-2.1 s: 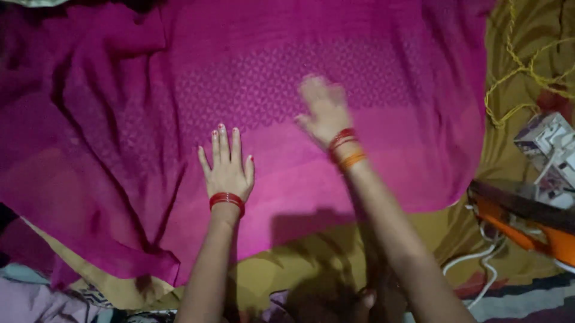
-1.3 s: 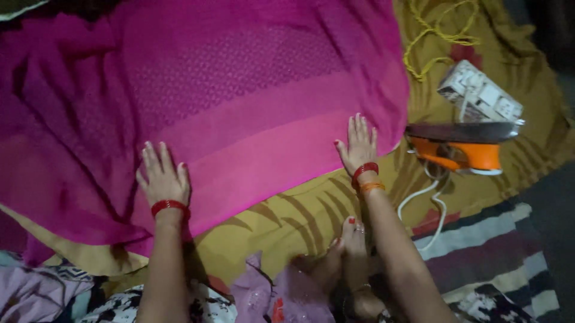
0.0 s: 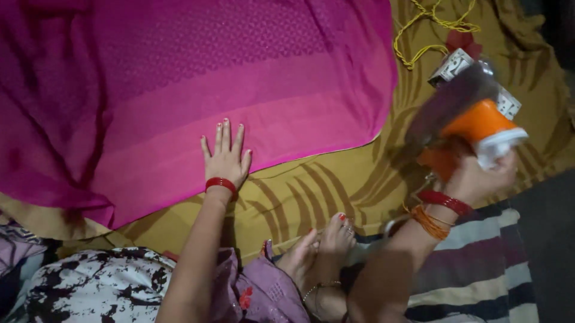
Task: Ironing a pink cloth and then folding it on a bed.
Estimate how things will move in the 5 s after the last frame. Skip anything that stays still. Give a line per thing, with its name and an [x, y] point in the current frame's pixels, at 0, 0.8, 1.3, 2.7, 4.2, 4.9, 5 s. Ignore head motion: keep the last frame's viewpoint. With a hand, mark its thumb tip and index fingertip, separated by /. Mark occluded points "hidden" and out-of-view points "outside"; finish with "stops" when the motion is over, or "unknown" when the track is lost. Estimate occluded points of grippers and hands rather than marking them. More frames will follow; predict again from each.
orange and white clothes iron: [463, 121] [270, 116] [253, 127] [209, 126] [175, 128] [228, 116] [236, 114]
left hand: [249, 150]/[240, 124] [248, 144]/[233, 117] [190, 170]/[174, 131] [181, 173]/[164, 121] [163, 139]/[151, 107] [205, 144]/[190, 117] [205, 143]/[190, 116]
right hand: [468, 140]/[496, 136] [269, 102]/[285, 97] [246, 119]/[267, 110] [203, 118]/[225, 107] [174, 130]/[189, 111] [226, 107]/[246, 108] [233, 105]/[252, 107]

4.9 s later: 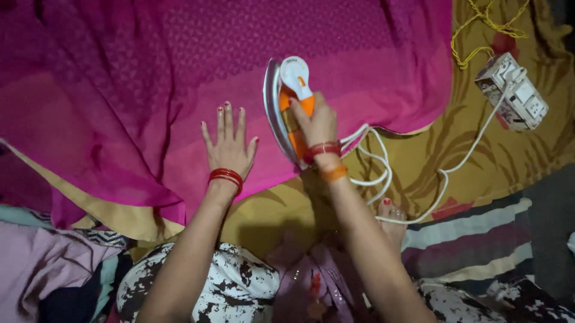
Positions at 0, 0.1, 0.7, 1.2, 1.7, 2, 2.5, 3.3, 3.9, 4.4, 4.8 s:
orange and white clothes iron: [291, 109] [299, 108] [346, 100] [355, 100] [354, 56] [334, 69] [344, 93] [325, 99] [311, 33] [275, 40] [256, 24]
left hand: [256, 137]/[240, 108] [256, 137]/[240, 107] [257, 136]/[240, 106] [256, 137]/[239, 106] [323, 166]/[329, 142] [376, 172]/[375, 153] [337, 162]/[335, 152] [240, 131]/[214, 95] [238, 113]/[201, 68] stops
right hand: [292, 101]/[307, 101] [300, 99]/[314, 100] [353, 86]/[362, 87] [364, 85]/[370, 91] [361, 34]/[368, 42] [337, 51]/[349, 54] [346, 81]/[353, 82] [328, 95]/[340, 83] [312, 15]/[328, 10] [274, 34]/[294, 24] [254, 4]/outside

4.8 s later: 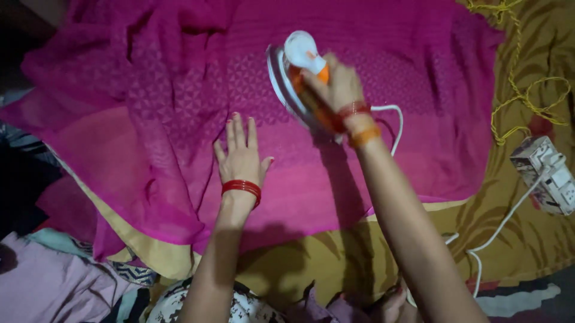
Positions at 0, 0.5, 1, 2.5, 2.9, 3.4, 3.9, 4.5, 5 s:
orange and white clothes iron: [304, 86] [298, 59] [349, 83] [402, 45] [386, 119] [413, 89] [372, 143] [368, 80] [324, 130]
left hand: [271, 160]/[248, 117] [278, 161]/[255, 117] [275, 160]/[251, 118] [291, 156]/[278, 117] [279, 158]/[258, 123] [290, 170]/[279, 131] [288, 166]/[266, 122] [289, 168]/[268, 122] [283, 167]/[256, 120]
right hand: [306, 70]/[323, 63] [297, 38]/[322, 34] [355, 63]/[374, 63] [411, 20]/[426, 15] [393, 107]/[407, 105] [421, 67]/[436, 70] [379, 135]/[394, 132] [375, 57]/[391, 56] [328, 131]/[343, 121]

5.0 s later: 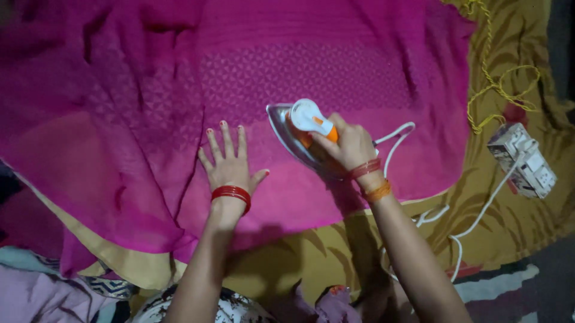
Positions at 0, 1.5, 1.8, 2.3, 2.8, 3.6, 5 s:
orange and white clothes iron: [308, 135] [263, 122] [273, 153] [266, 94] [309, 121] [367, 124] [374, 112]
left hand: [268, 173]/[239, 126] [240, 152]/[217, 116] [239, 154]/[216, 117] [255, 148]/[238, 115] [262, 152]/[245, 118] [260, 153]/[244, 119] [295, 210]/[302, 178]
right hand: [312, 137]/[327, 127] [263, 119]/[283, 113] [272, 152]/[293, 146] [267, 86]/[274, 87] [316, 114]/[327, 113] [376, 113]/[381, 113] [386, 108]/[396, 93]

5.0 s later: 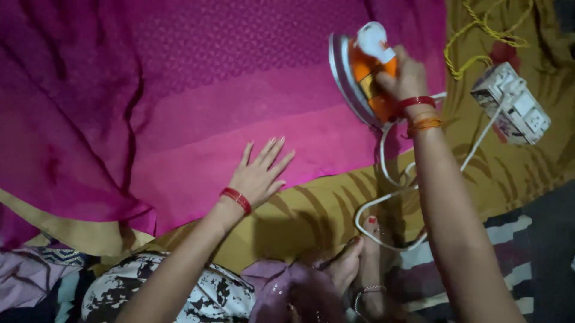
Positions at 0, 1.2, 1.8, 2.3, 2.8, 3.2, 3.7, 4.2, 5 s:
orange and white clothes iron: [367, 77] [352, 159] [344, 165] [351, 160] [326, 171] [314, 172] [307, 166] [279, 158] [244, 145]
left hand: [285, 183]/[291, 151] [200, 181]/[186, 154] [187, 177]/[166, 151] [211, 180]/[193, 153] [210, 180]/[194, 154] [209, 181]/[192, 156] [207, 181]/[190, 156] [209, 181]/[191, 155] [209, 181]/[184, 156]
right hand: [380, 71]/[390, 54] [354, 171]/[353, 147] [345, 178]/[343, 157] [360, 159]/[359, 149] [327, 176]/[324, 161] [320, 179]/[314, 165] [318, 161]/[319, 150] [274, 163]/[277, 141] [235, 143]/[253, 127]

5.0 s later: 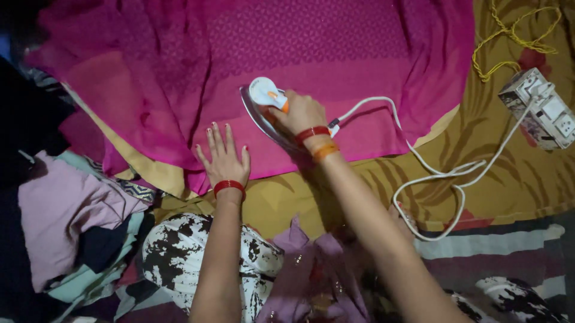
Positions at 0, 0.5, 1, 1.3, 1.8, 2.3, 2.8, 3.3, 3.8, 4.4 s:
orange and white clothes iron: [277, 115] [279, 147] [276, 127] [295, 139] [314, 117] [346, 107] [368, 134] [371, 117] [368, 126] [343, 148]
right hand: [269, 111]/[285, 100] [265, 148]/[281, 134] [273, 128]/[281, 107] [293, 140]/[308, 127] [318, 108]/[333, 108] [350, 92]/[366, 96] [373, 123]/[385, 126] [378, 100]/[392, 102] [372, 113]/[382, 112] [343, 140]/[360, 139]

